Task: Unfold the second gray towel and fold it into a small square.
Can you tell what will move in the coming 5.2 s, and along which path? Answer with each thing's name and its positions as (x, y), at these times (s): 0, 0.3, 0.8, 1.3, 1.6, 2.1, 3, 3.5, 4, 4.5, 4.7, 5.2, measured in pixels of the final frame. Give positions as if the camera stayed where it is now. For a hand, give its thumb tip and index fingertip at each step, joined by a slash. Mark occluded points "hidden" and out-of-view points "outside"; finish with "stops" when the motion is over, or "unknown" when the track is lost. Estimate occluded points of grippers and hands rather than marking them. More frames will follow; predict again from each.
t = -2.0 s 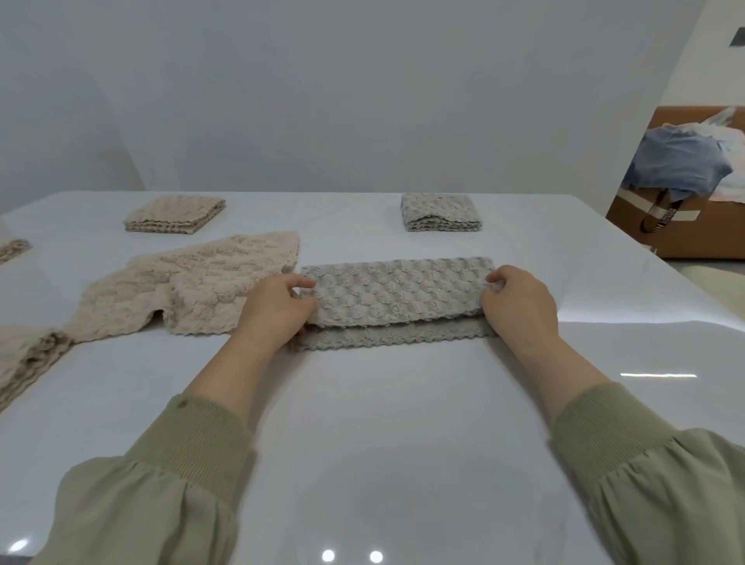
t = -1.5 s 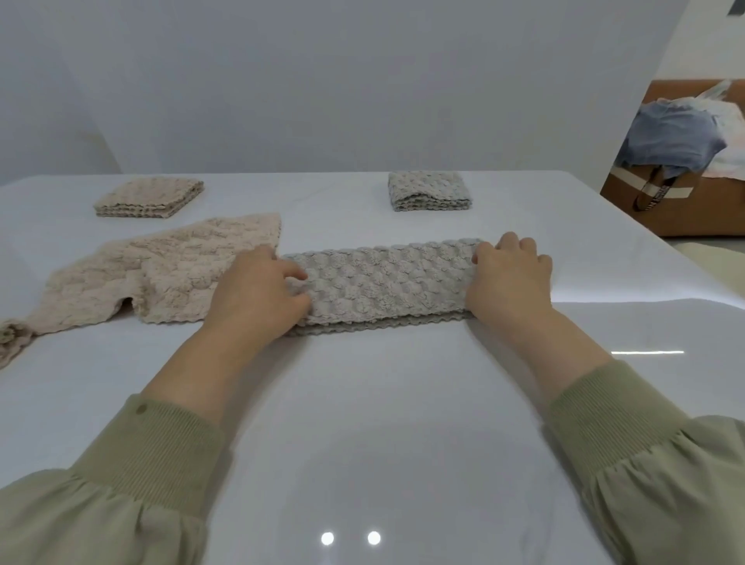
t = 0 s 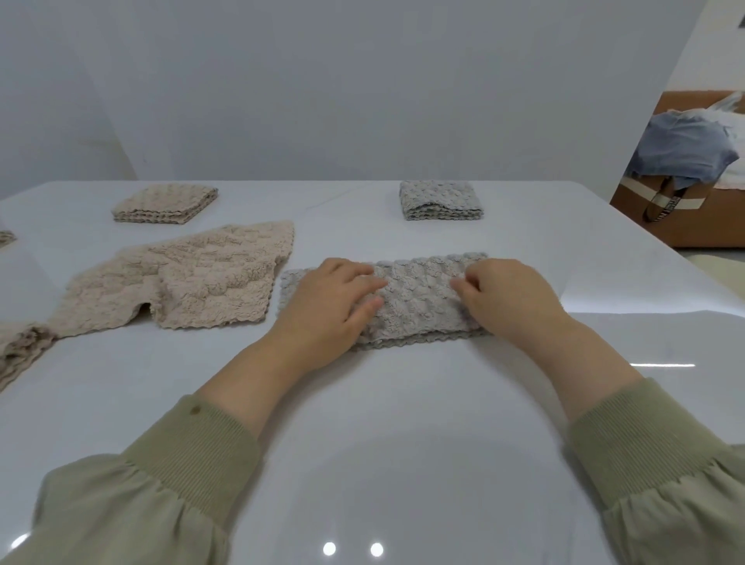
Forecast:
gray textured towel: (393, 301) (398, 299) (398, 300) (401, 301) (401, 301) (401, 301) (401, 301) (396, 303) (398, 302) (389, 300) (389, 299) (371, 276)
left hand: (384, 295)/(384, 277) (383, 323)/(377, 279) (386, 325)/(378, 279) (386, 325)/(369, 275) (386, 326)/(367, 275) (352, 286)/(347, 263) (386, 278)/(374, 249) (422, 310)/(408, 271) (420, 308)/(405, 270) (386, 284)/(394, 244) (395, 289)/(395, 284) (356, 245)/(347, 263)
right hand: (452, 272)/(479, 297) (491, 276)/(522, 301) (504, 275)/(521, 278) (414, 264)/(413, 238) (441, 274)/(453, 256) (366, 282)/(361, 263) (453, 257)/(446, 248) (472, 270)/(476, 255) (463, 250)/(458, 230) (415, 265)/(397, 242) (419, 264)/(402, 241) (400, 253)/(442, 238)

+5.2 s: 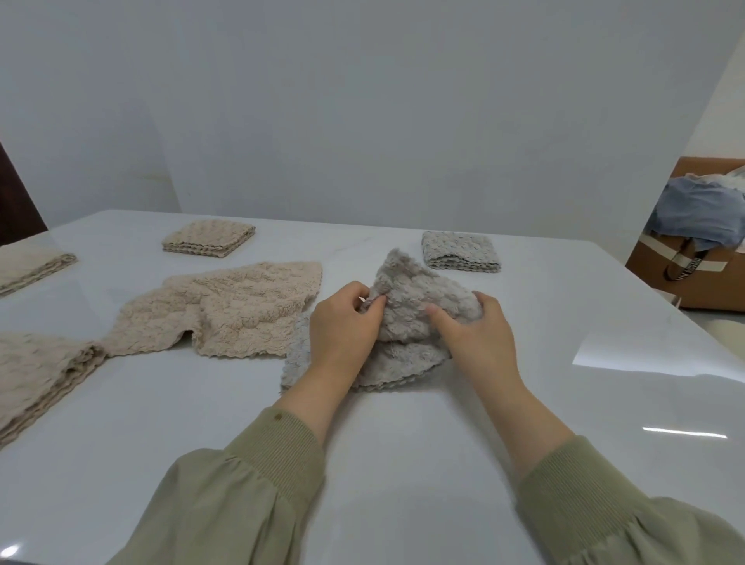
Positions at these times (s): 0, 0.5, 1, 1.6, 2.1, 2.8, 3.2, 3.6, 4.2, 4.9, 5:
gray textured towel: (398, 326) (410, 372) (428, 401) (425, 394) (421, 376) (411, 346) (411, 350) stops
left hand: (383, 294)/(374, 310) (393, 289)/(385, 304) (375, 311)/(368, 323) (370, 302)/(363, 279) (358, 286)/(364, 282) (365, 312)/(365, 295) (369, 357)/(378, 347) (372, 369)/(373, 361) (370, 322)/(366, 331) (400, 362)/(408, 328) (399, 361)/(407, 327)
right hand: (422, 304)/(462, 292) (447, 316)/(433, 309) (436, 298)/(447, 329) (433, 304)/(440, 299) (442, 283)/(440, 278) (447, 304)/(453, 299) (461, 353)/(460, 349) (466, 360)/(462, 357) (462, 371)/(458, 372) (456, 393)/(453, 376) (460, 383)/(455, 378)

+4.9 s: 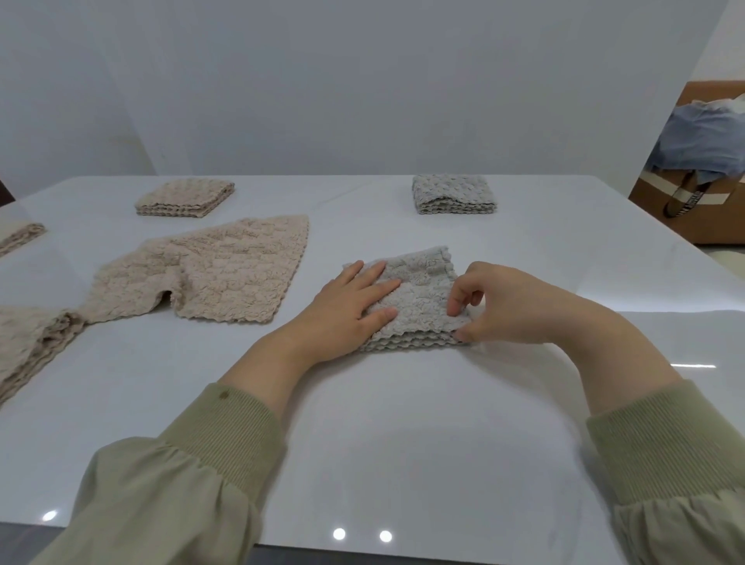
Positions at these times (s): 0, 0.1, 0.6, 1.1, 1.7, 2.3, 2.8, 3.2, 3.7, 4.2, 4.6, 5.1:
gray textured towel: (405, 298) (404, 298) (403, 300) (403, 300) (409, 301) (407, 300) (408, 300) (409, 299) (408, 301) (399, 291) (398, 260) (461, 254)
left hand: (393, 307)/(400, 273) (392, 306)/(399, 272) (394, 313)/(397, 273) (395, 314)/(376, 265) (381, 301)/(375, 263) (381, 304)/(377, 265) (382, 305)/(377, 265) (382, 305)/(376, 263) (380, 291)/(364, 254) (377, 269)/(324, 233) (369, 243)/(366, 233) (429, 253)/(401, 220)
right hand: (452, 334)/(448, 317) (456, 323)/(450, 318) (452, 267)/(453, 277) (425, 275)/(428, 252) (464, 268)/(453, 247) (446, 270)/(432, 261) (445, 273)/(431, 270) (489, 217)/(479, 199) (443, 255)/(452, 279) (421, 268)/(426, 242) (423, 228)/(418, 236) (492, 232)/(495, 219)

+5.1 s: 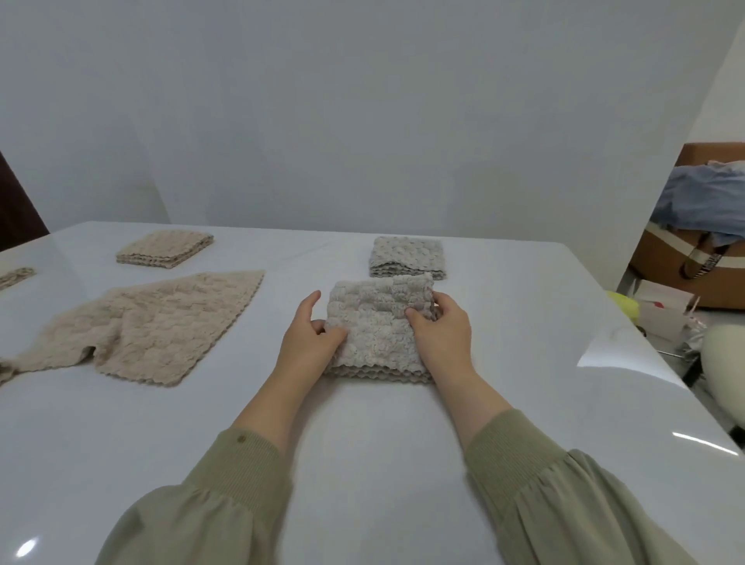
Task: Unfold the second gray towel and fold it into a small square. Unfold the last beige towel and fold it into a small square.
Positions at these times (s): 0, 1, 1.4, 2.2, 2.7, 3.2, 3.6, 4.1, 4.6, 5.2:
gray textured towel: (380, 327) (538, 336) stops
beige textured towel: (140, 326) (140, 326) (140, 326) (140, 326) (170, 317) (230, 336) (267, 353) (279, 356) (265, 362) (258, 377)
left hand: (344, 325)/(324, 290) (515, 335)/(503, 312) (512, 339)/(502, 314) (225, 338)/(239, 322) (141, 325)/(147, 310) (220, 340)/(210, 373) (171, 310)/(192, 303) (195, 322)/(198, 325) (197, 312)/(198, 278) (218, 385)/(233, 356)
right hand: (410, 307)/(413, 295) (564, 313)/(561, 272) (540, 334)/(542, 306) (288, 321)/(295, 296) (161, 337)/(195, 316) (276, 363)/(270, 358) (292, 321)/(302, 320) (231, 366)/(255, 333) (269, 332)/(279, 330) (268, 370)/(297, 336)

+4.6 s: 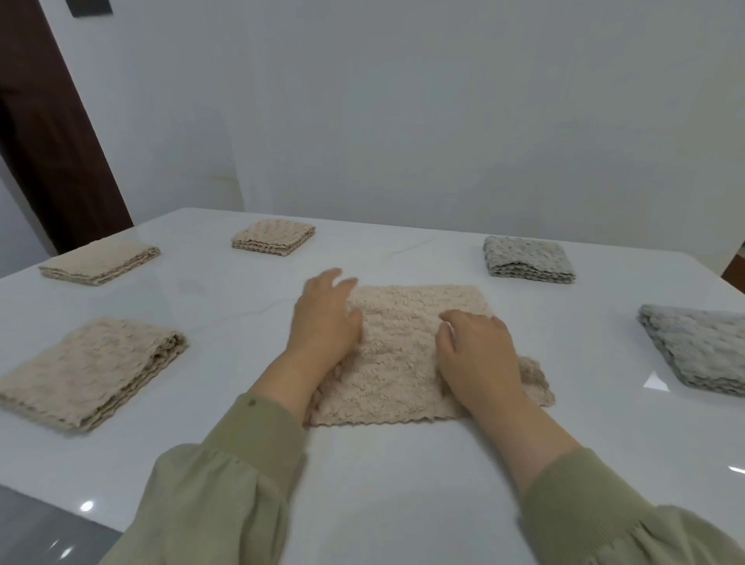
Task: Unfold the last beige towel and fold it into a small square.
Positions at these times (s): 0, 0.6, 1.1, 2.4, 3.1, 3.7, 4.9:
beige textured towel: (407, 354) (407, 370) (395, 382) (406, 379) (406, 330) (412, 340) (414, 338)
left hand: (356, 300)/(353, 266) (399, 373)/(394, 346) (332, 319)/(339, 309) (312, 285)/(316, 295) (310, 271)/(328, 279) (326, 332)/(330, 340) (316, 349)/(330, 336)
right hand: (445, 324)/(439, 323) (445, 362)/(457, 330) (459, 336)/(464, 338) (484, 303)/(477, 303) (486, 276)/(476, 289) (512, 337)/(502, 326) (523, 342)/(512, 337)

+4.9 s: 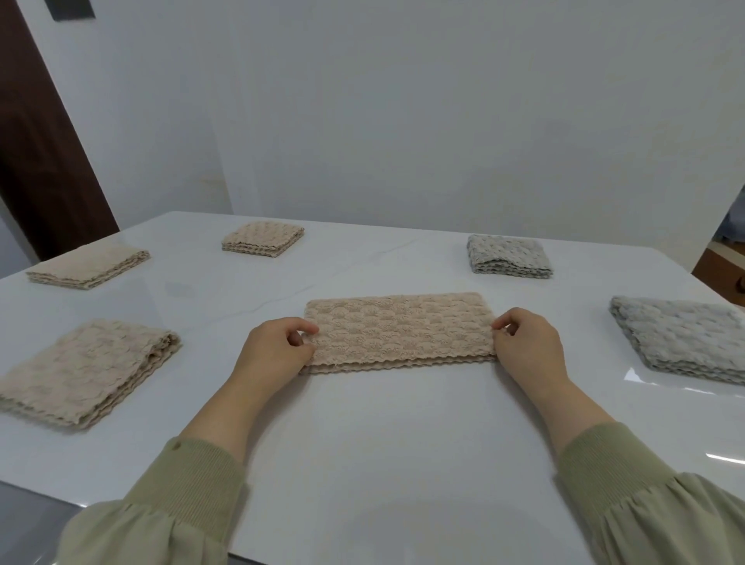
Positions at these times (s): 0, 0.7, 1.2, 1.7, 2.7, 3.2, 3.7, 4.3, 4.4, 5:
beige textured towel: (400, 332) (403, 335) (402, 349) (406, 349) (406, 349) (411, 350) (414, 345) (415, 346) (419, 348) (406, 394)
left hand: (308, 345)/(320, 332) (315, 357)/(331, 342) (362, 337)/(356, 342) (361, 338)/(357, 311) (419, 328)/(410, 303) (438, 352)/(425, 313) (437, 352)/(424, 313) (405, 323)/(387, 308) (396, 317)/(382, 308) (405, 317)/(402, 329)
right hand: (503, 333)/(492, 329) (511, 334)/(498, 330) (453, 318)/(465, 347) (434, 326)/(436, 305) (487, 310)/(483, 311) (479, 317)/(484, 312) (490, 307)/(479, 298) (469, 308)/(479, 309) (473, 300)/(478, 300) (428, 289)/(425, 276)

